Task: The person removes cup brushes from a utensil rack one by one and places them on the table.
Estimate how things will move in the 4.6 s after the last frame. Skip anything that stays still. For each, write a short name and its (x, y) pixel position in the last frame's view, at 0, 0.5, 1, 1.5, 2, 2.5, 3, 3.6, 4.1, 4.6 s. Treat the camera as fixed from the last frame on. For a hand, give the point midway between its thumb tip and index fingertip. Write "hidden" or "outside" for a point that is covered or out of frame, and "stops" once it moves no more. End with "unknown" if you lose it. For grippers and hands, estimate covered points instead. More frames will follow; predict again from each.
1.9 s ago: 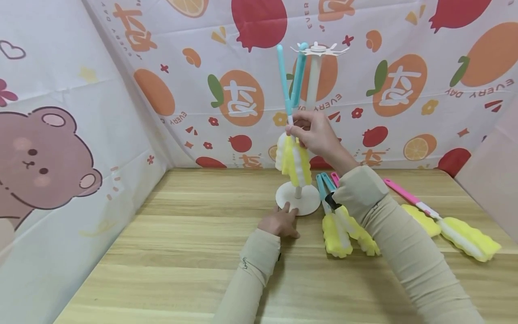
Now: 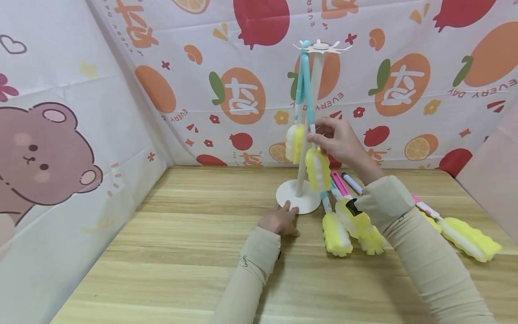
teal-handled yellow sponge cup brush: (312, 130) (318, 133) (325, 132) (331, 132) (335, 132) (342, 132) (350, 135) (351, 142) (353, 152) (357, 156)
right hand: (294, 132) (299, 135) (306, 134) (313, 134) (318, 133) (326, 133) (334, 138) (337, 144) (338, 155) (341, 160)

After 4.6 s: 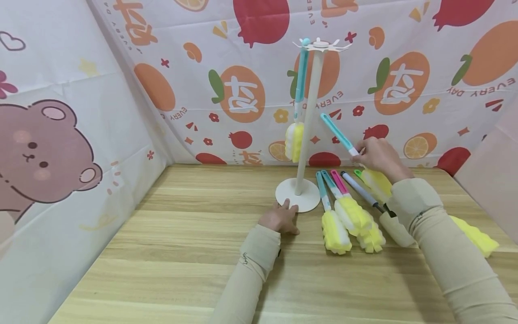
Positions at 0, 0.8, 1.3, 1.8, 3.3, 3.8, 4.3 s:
teal-handled yellow sponge cup brush: (356, 155) (363, 166) (367, 171) (369, 179) (372, 192) stops
right hand: (341, 158) (348, 170) (352, 176) (355, 183) (357, 190) stops

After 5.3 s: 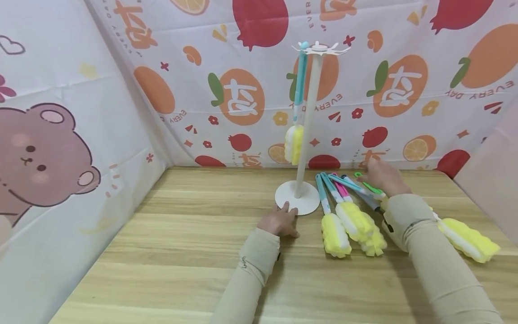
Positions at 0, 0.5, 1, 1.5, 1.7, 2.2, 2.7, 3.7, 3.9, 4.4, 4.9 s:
right hand: (348, 178) (344, 165) (342, 160) (336, 151) (335, 148) (331, 142) (326, 135) (319, 129) (317, 127) (311, 127) (303, 126)

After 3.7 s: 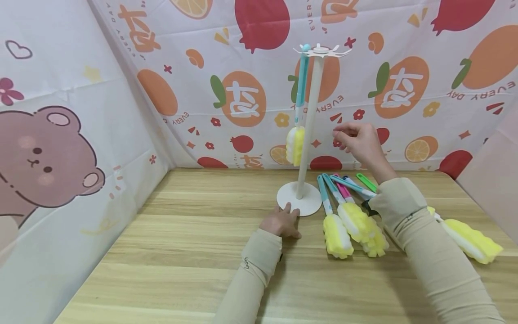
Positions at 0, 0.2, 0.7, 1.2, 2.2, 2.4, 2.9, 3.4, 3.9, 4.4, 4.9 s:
right hand: (320, 131) (319, 129) (312, 128) (304, 128) (288, 130) (287, 129) (281, 128) (279, 122) (277, 122) (276, 115) (274, 114)

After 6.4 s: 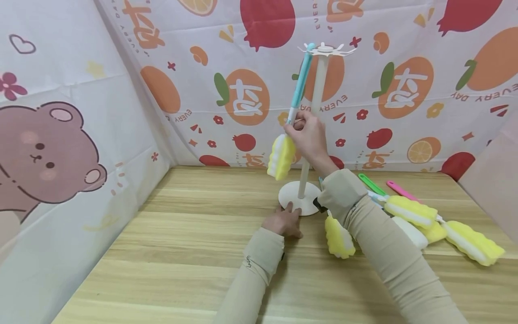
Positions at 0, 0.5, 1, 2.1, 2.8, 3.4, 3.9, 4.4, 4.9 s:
teal-handled yellow sponge cup brush: (292, 115) (297, 116) (299, 116) (293, 123) (301, 133) (304, 135) (306, 135) (310, 134) (316, 132)
right hand: (275, 121) (278, 123) (280, 119) (278, 127) (286, 137) (289, 142) (291, 142) (294, 141) (300, 137)

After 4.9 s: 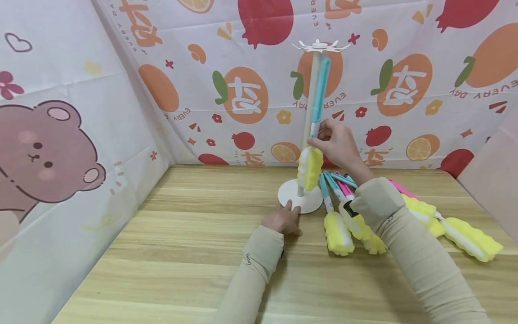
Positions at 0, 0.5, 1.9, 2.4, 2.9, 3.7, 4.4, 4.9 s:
teal-handled yellow sponge cup brush: (315, 130) (320, 129) (334, 131) (338, 133) (340, 136) (344, 144) (345, 149) (347, 155)
right hand: (298, 135) (303, 134) (318, 134) (323, 137) (324, 138) (329, 145) (332, 153) (332, 159)

